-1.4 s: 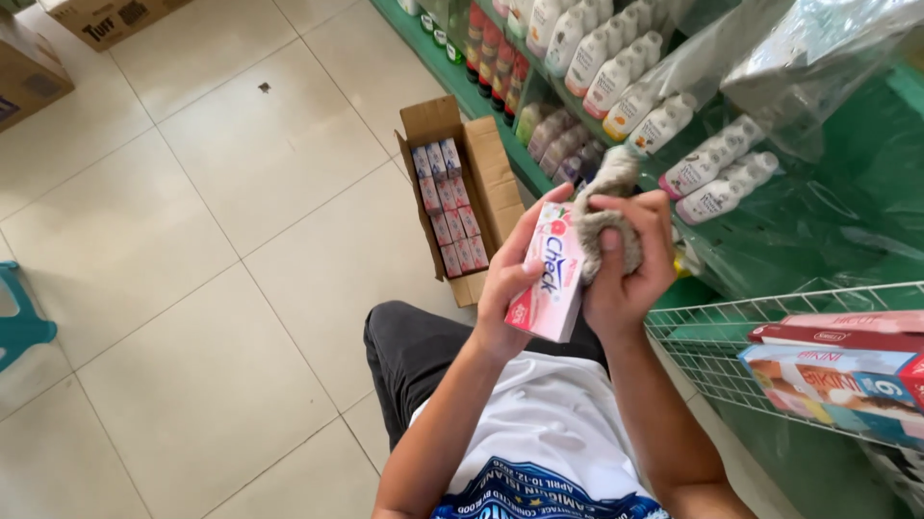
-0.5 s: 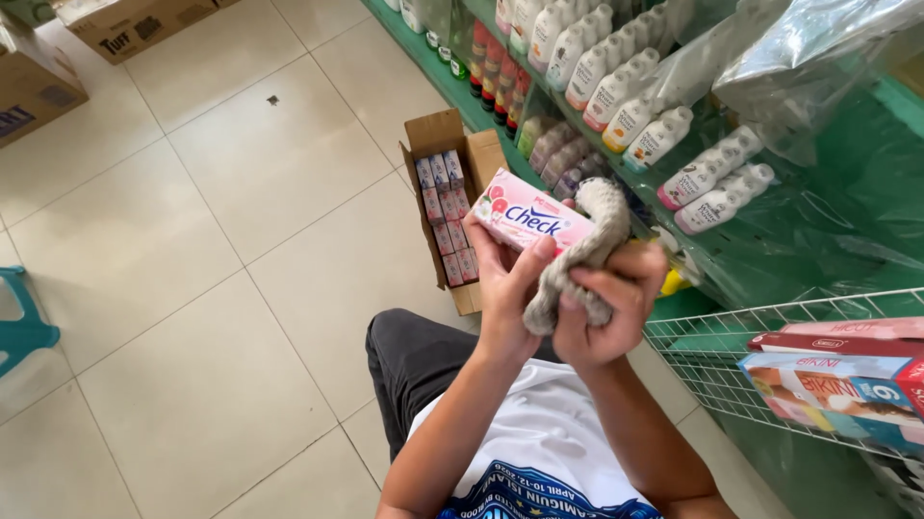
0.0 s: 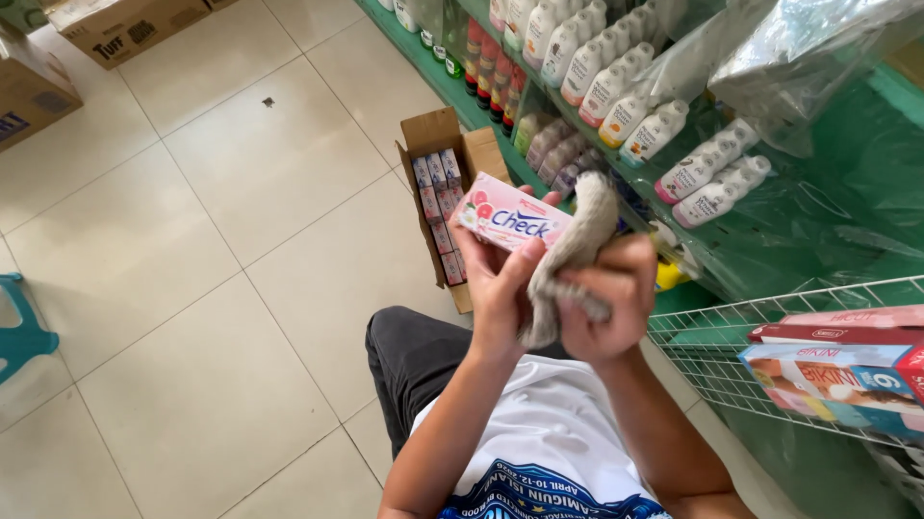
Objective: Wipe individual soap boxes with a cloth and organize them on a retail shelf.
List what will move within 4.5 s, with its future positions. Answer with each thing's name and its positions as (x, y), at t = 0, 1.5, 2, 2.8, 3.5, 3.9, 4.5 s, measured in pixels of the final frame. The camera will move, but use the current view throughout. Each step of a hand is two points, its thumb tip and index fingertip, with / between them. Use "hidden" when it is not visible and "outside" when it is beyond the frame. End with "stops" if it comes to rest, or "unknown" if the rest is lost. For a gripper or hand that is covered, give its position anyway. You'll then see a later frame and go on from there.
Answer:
pink Check soap box: (515, 222) (514, 223) (515, 226) (555, 223) (544, 209) (523, 208) (549, 226)
grey knitted cloth: (575, 252) (519, 285) (521, 286) (639, 217) (562, 235) (572, 205) (621, 194)
left hand: (538, 243)/(482, 197) (490, 217)/(487, 171) (510, 226)/(497, 174) (553, 249)/(494, 206) (493, 232)/(514, 213) (483, 232)/(501, 170) (519, 253)/(536, 184)
right hand: (557, 297)/(564, 272) (500, 275)/(509, 257) (507, 272)/(515, 256) (633, 214)/(668, 192) (503, 299)/(498, 276) (523, 252)/(533, 237) (593, 197)/(598, 175)

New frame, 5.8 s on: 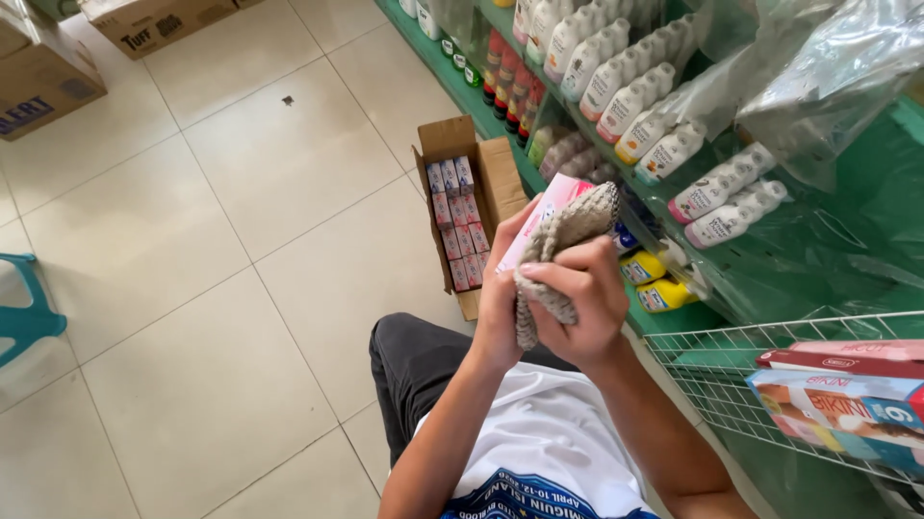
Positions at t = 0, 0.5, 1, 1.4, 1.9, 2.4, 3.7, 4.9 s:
pink Check soap box: (546, 223) (560, 243) (535, 230) (531, 235) (547, 245) (549, 242) (566, 259) (522, 243)
grey knitted cloth: (560, 252) (626, 203) (571, 222) (566, 230) (600, 216) (609, 229) (630, 231) (555, 270)
left hand: (523, 261)/(535, 201) (540, 271)/(553, 202) (527, 263)/(547, 200) (527, 268)/(543, 205) (527, 255)/(543, 206) (522, 255)/(543, 200) (518, 259)/(541, 213) (506, 232)/(510, 201)
right hand: (519, 283)/(526, 268) (607, 198)/(614, 180) (529, 263)/(541, 239) (524, 262)/(533, 240) (567, 238)/(574, 217) (584, 235)/(593, 214) (613, 241)/(631, 233) (516, 309)/(526, 296)

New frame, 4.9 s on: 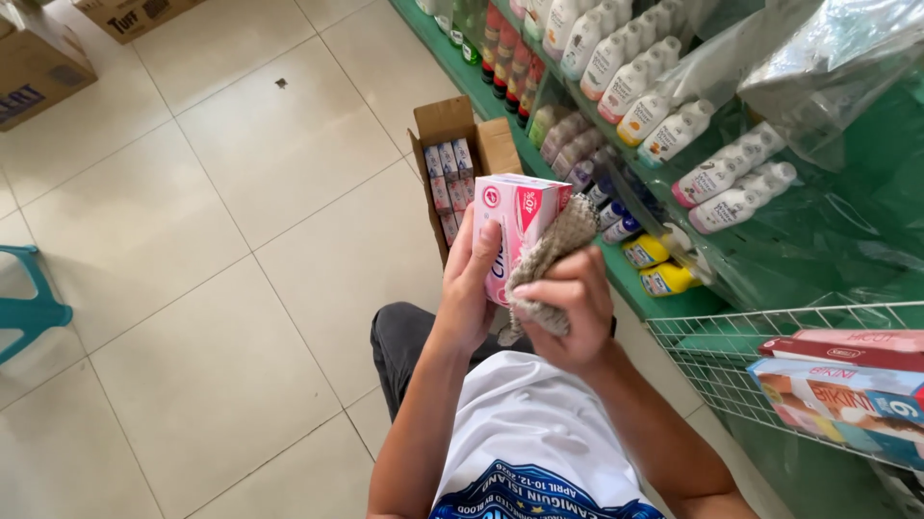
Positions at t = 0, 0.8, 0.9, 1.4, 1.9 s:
pink Check soap box: (517, 235) (419, 227) (397, 224) (493, 197) (526, 195)
grey knitted cloth: (550, 262) (457, 271) (441, 260) (553, 221) (573, 252)
left hand: (499, 224)/(504, 190) (394, 224)/(390, 196) (372, 237)/(365, 227) (485, 214)/(453, 199) (513, 211)/(488, 194)
right hand: (510, 305)/(521, 290) (437, 305)/(444, 287) (430, 292)/(440, 268) (533, 244)/(546, 226) (560, 251)/(571, 244)

